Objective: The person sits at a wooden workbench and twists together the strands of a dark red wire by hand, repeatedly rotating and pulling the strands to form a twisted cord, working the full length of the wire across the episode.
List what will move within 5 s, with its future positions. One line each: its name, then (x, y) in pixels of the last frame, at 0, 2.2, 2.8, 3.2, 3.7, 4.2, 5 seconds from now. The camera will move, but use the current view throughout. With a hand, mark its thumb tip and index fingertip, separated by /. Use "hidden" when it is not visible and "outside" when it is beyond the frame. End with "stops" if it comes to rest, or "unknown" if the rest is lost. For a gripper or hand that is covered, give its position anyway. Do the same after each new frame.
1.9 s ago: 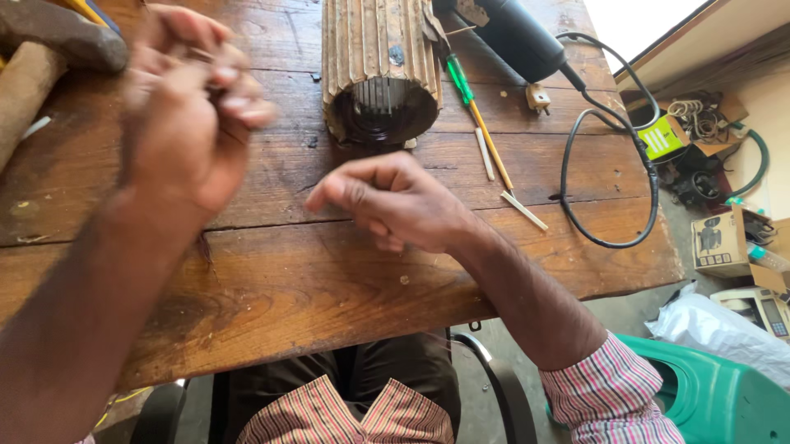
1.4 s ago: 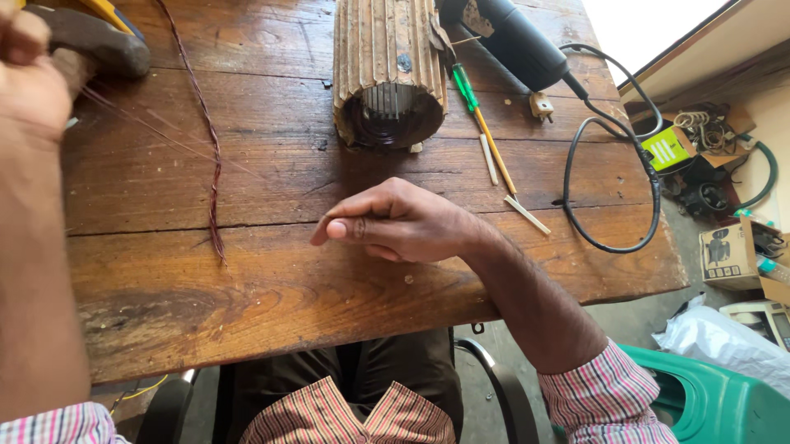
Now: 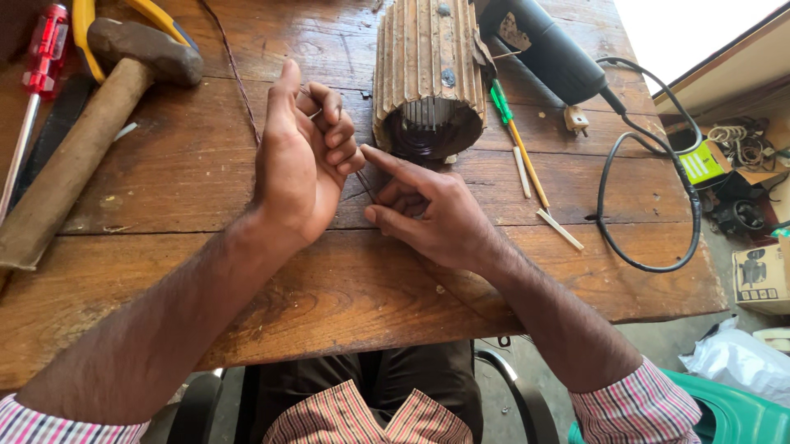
loose thin wire strands: (363, 183) (266, 138) (323, 214) (329, 246) (332, 248) (337, 255) (338, 254)
right hand: (372, 217)/(366, 143) (393, 225)/(373, 217) (426, 143)/(426, 126) (408, 147)/(415, 130) (406, 147)/(418, 123) (401, 141)/(410, 126) (387, 190)/(411, 202)

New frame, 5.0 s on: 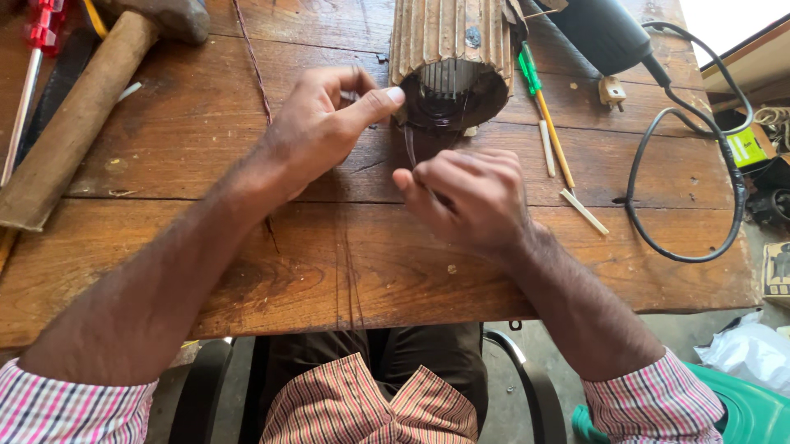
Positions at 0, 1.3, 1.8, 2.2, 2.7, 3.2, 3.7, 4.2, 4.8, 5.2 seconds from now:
loose thin wire strands: (347, 241) (285, 151) (378, 217) (391, 218) (391, 214) (366, 152) (365, 229) (350, 130) (316, 89) (326, 87)
right hand: (399, 175)/(425, 189) (369, 222)/(354, 192) (386, 153)/(391, 125) (392, 148)/(393, 123) (389, 151)/(390, 132) (384, 150)/(372, 138) (381, 173)/(359, 164) (387, 152)/(363, 163) (397, 152)/(374, 161) (406, 139)/(383, 144)

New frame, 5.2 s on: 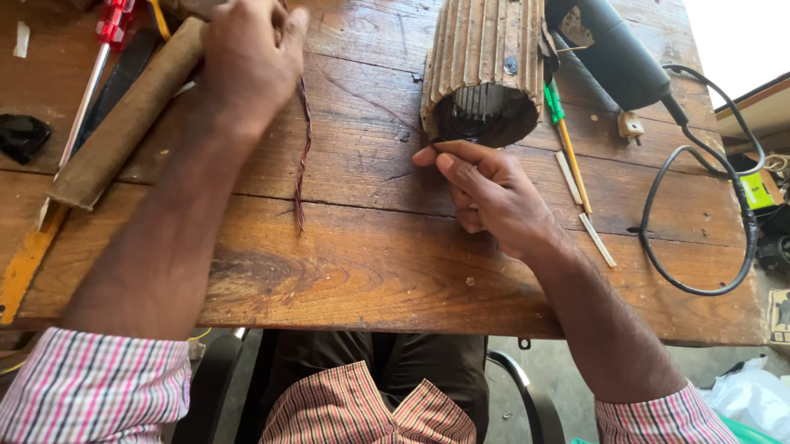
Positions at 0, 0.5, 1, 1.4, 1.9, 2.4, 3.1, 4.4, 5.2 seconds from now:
twisted dark red wire bundle: (306, 109) (330, 19) (391, 73) (403, 97) (414, 111) (410, 111) (400, 109) (379, 100) (385, 105)
loose thin wire strands: (377, 105) (390, 87) hidden hidden hidden hidden hidden hidden hidden
left hand: outside/(295, 17) (319, 47)/(299, 9) (413, 102)/(405, 65) (387, 70)/(401, 59) (395, 52)/(413, 48) (377, 37)/(389, 33) outside outside outside
right hand: (448, 159)/(422, 162) (452, 153)/(428, 154) (448, 152)/(430, 141) (438, 162)/(420, 151) (445, 156)/(420, 167) (443, 159)/(413, 169) (446, 167)/(421, 193) (448, 165)/(416, 149) (442, 159)/(447, 118)

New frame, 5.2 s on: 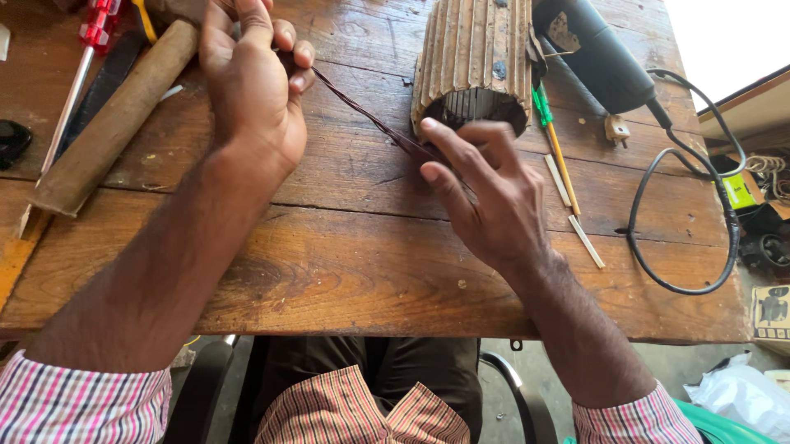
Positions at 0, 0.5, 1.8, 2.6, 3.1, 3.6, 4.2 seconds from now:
twisted dark red wire bundle: (368, 116) (374, 115) (400, 98) (390, 137) (402, 97) (397, 103) (391, 104)
left hand: outside/(261, 5) (287, 35)/(302, 50) (319, 17)/(342, 32) (319, 19)/(333, 27) unknown
right hand: (427, 169)/(431, 128) (435, 162)/(425, 130) (453, 155)/(462, 147) (451, 175)/(437, 185) (455, 165)/(458, 162) (470, 159)/(476, 144) (469, 163)/(476, 148)

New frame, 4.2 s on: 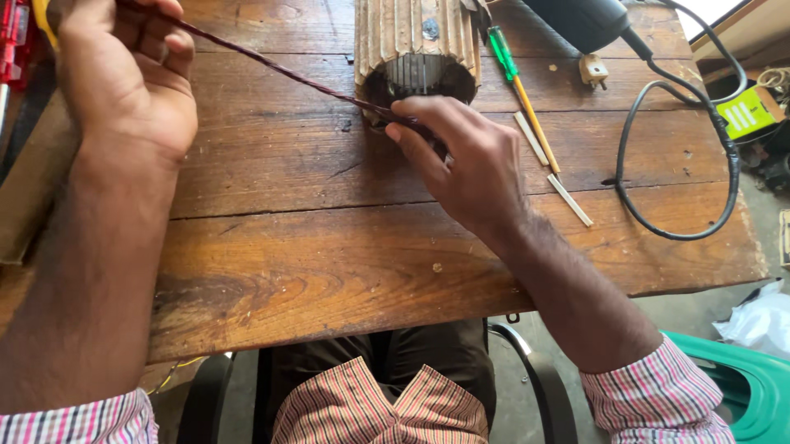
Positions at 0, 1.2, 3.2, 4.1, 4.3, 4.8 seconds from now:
twisted dark red wire bundle: (290, 74) (277, 77) (261, 60) (232, 73) (253, 67) (244, 60)
right hand: (392, 131)/(400, 111) (392, 135)/(388, 153) (400, 127)/(400, 126) (380, 156)/(368, 167) (381, 133)/(392, 118) (387, 139)/(389, 133)

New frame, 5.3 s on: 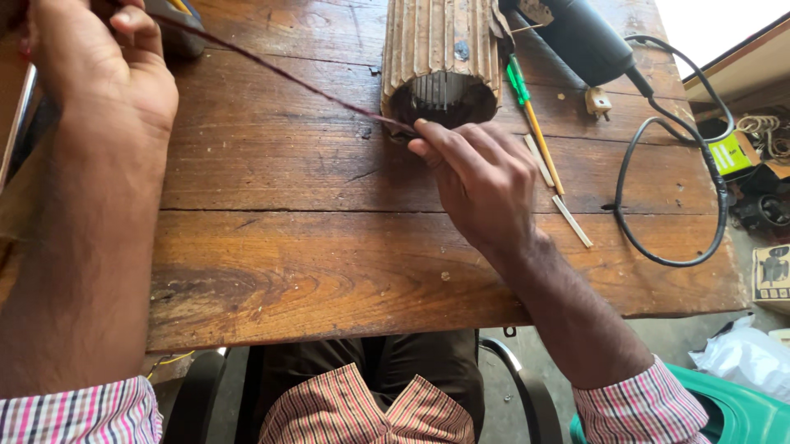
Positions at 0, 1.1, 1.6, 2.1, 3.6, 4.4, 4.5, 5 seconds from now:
twisted dark red wire bundle: (290, 76) (262, 90) (299, 87) (283, 102) (286, 72) stops
right hand: (414, 142)/(423, 125) (402, 175)/(396, 179) (411, 150)/(418, 120) (414, 168)/(406, 192) (438, 136)/(446, 96) (433, 140)/(438, 128) stops

